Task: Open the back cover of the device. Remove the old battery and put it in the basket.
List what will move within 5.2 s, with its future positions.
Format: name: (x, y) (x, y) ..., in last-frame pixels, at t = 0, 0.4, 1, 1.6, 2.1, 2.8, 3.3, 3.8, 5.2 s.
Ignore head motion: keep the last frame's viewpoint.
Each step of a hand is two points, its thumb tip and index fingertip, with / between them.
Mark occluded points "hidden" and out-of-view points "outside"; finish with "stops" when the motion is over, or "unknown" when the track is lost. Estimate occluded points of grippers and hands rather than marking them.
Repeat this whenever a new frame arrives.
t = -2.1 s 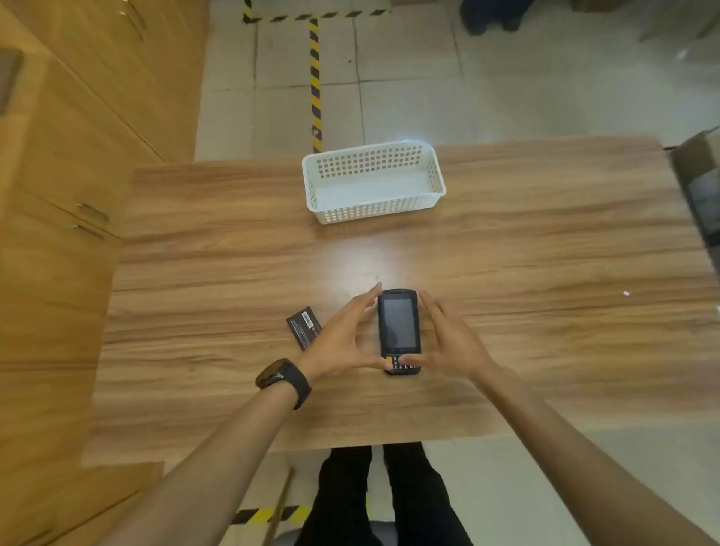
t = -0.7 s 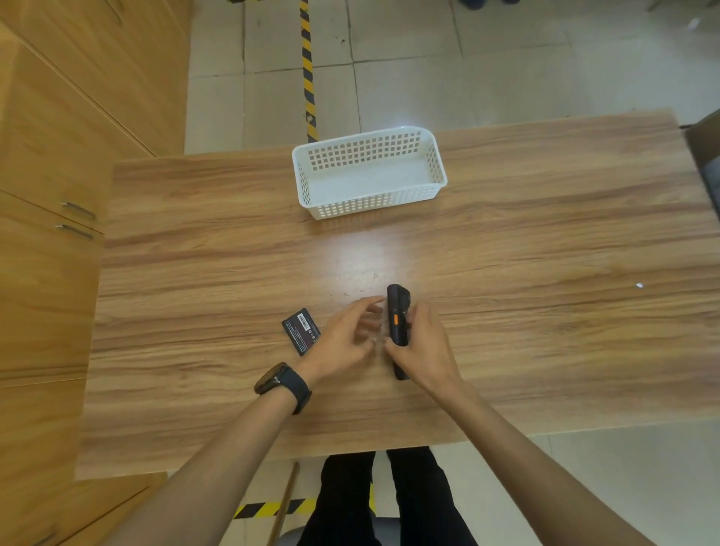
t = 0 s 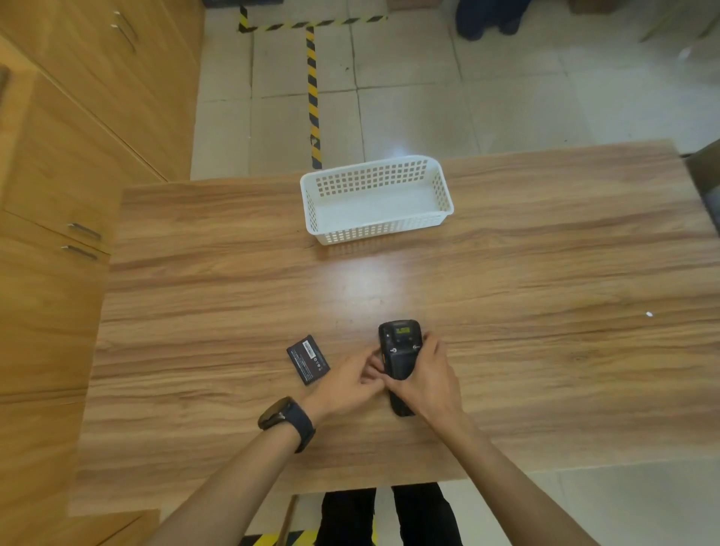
black back cover: (402, 369) (398, 378) (398, 377) (397, 377) (397, 376) (397, 376) (393, 374) (400, 385) (504, 354)
left hand: (381, 376)/(386, 341) (384, 369)/(384, 335) (387, 347)/(386, 311) (384, 344)/(383, 314) (386, 338)/(387, 330) (387, 341)/(384, 329) (382, 346)/(387, 330) (380, 346)/(386, 335) (391, 379)/(386, 332)
right hand: (378, 378)/(422, 338) (403, 364)/(418, 334) (417, 353)/(410, 335) (415, 349)/(411, 331) (416, 347)/(415, 330) (414, 345)/(414, 323) (390, 375)/(401, 351) (406, 382)/(402, 361) (432, 383)/(428, 355)

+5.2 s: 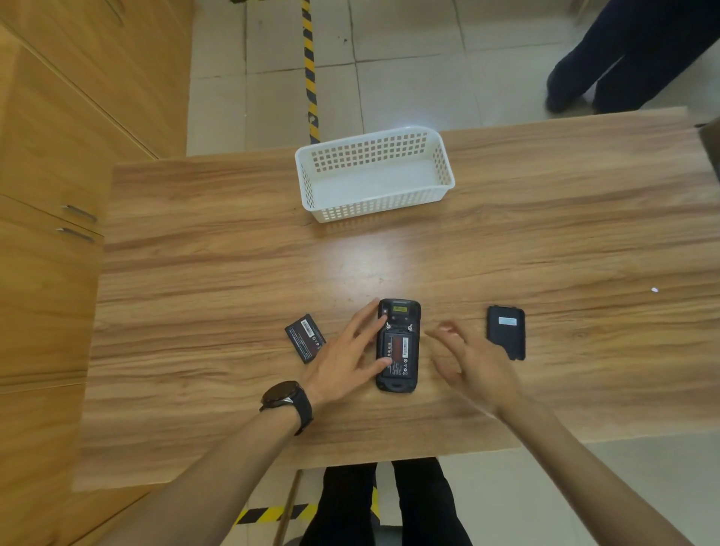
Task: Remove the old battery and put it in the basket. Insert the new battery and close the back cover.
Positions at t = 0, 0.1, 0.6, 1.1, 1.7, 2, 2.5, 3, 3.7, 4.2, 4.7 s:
black rectangular battery with label: (399, 353) (399, 353) (399, 353) (398, 350) (401, 343) (403, 297) (423, 154) (398, 173) stops
black rectangular battery with label: (305, 338) (305, 338) (305, 338) (305, 338) (305, 338) (305, 338) (305, 338) (305, 338) (306, 337) (321, 343) (396, 373)
left hand: (391, 357)/(386, 310) (393, 367)/(386, 309) (395, 372)/(385, 307) (398, 368)/(384, 311) (398, 351)/(385, 312) (398, 363)/(385, 310) (394, 379)/(384, 310) (393, 381)/(382, 310) (319, 355)/(297, 306) (323, 365)/(312, 318) (391, 396)/(391, 339)
right hand: (433, 360)/(428, 332) (414, 370)/(414, 325) (406, 382)/(409, 335) (405, 372)/(408, 346) (409, 347)/(406, 335) (412, 293)/(411, 292) (433, 134)/(436, 156) (405, 154)/(410, 170) (438, 178)/(435, 163) (430, 316)/(425, 296) (398, 405)/(402, 350)

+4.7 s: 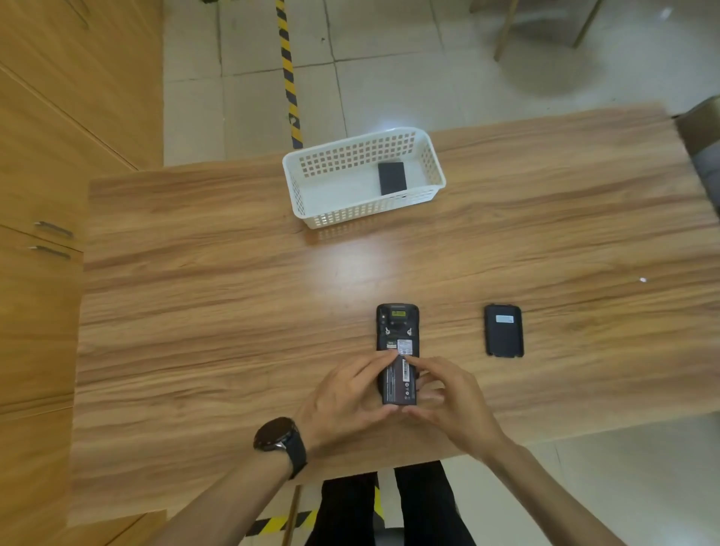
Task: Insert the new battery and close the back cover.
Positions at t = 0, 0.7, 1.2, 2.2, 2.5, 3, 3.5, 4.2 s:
black back cover: (504, 330) (504, 330) (504, 330) (503, 329) (503, 329) (486, 334) (462, 291) (398, 344)
black rectangular battery with label: (399, 379) (401, 374) (400, 358) stops
left hand: (396, 403)/(391, 345) (394, 398)/(383, 359) (393, 384)/(387, 354) (399, 373)/(387, 356) (396, 370)/(388, 356) (385, 344)/(379, 353) (375, 330)/(379, 332) (389, 339)/(383, 314)
right hand: (404, 412)/(405, 356) (403, 398)/(402, 364) (405, 383)/(404, 352) (467, 318)/(468, 314) (490, 326)/(535, 319) (483, 318)/(509, 320) (468, 296)/(477, 291) (411, 340)/(411, 302)

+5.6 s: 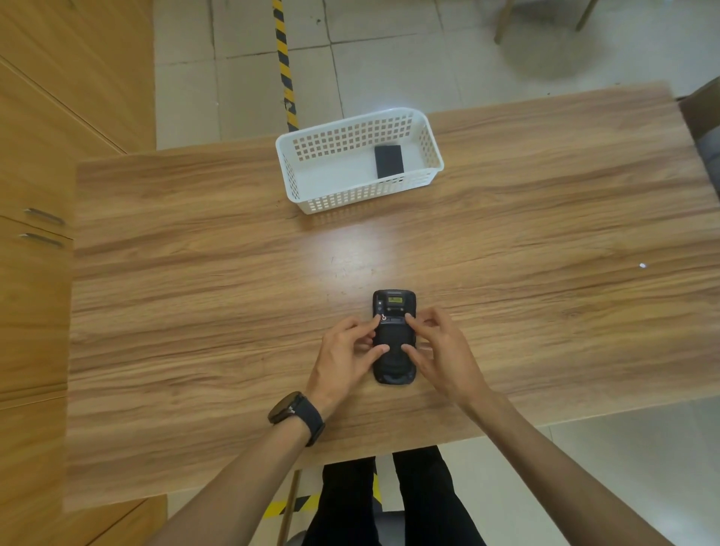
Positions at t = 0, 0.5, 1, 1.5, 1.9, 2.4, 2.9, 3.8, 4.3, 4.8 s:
left hand: (385, 346)/(378, 314) (385, 338)/(381, 329) (385, 327)/(379, 316) (386, 326)/(381, 312) (386, 327)/(378, 317) (385, 327)/(379, 315) (382, 326)/(368, 331) (388, 344)/(370, 349) (388, 343)/(373, 346) (391, 366)/(370, 349)
right hand: (405, 350)/(406, 317) (404, 349)/(405, 326) (407, 333)/(408, 323) (406, 332)/(409, 315) (406, 332)/(411, 316) (404, 333)/(409, 320) (404, 333)/(415, 312) (404, 342)/(412, 320) (403, 345)/(401, 318) (402, 364)/(402, 315)

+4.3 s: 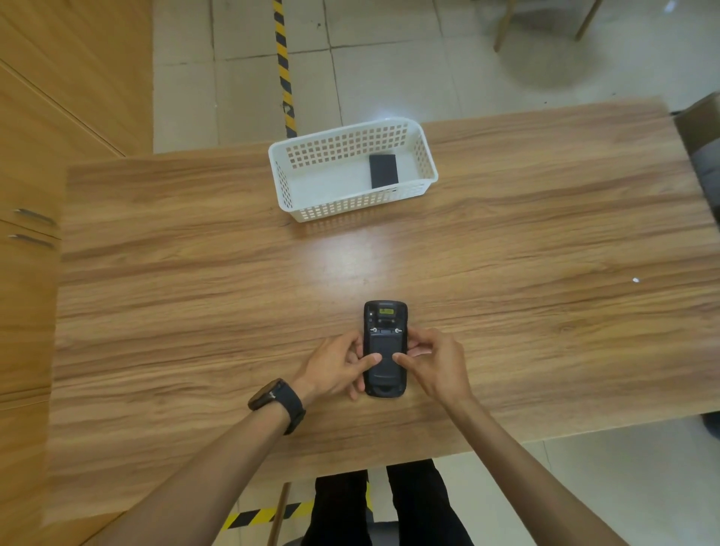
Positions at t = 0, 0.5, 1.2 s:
left hand: (378, 355)/(363, 358) (381, 379)/(361, 360) (376, 367)/(363, 355)
right hand: (394, 357)/(392, 330) (392, 376)/(393, 327) (393, 367)/(398, 331)

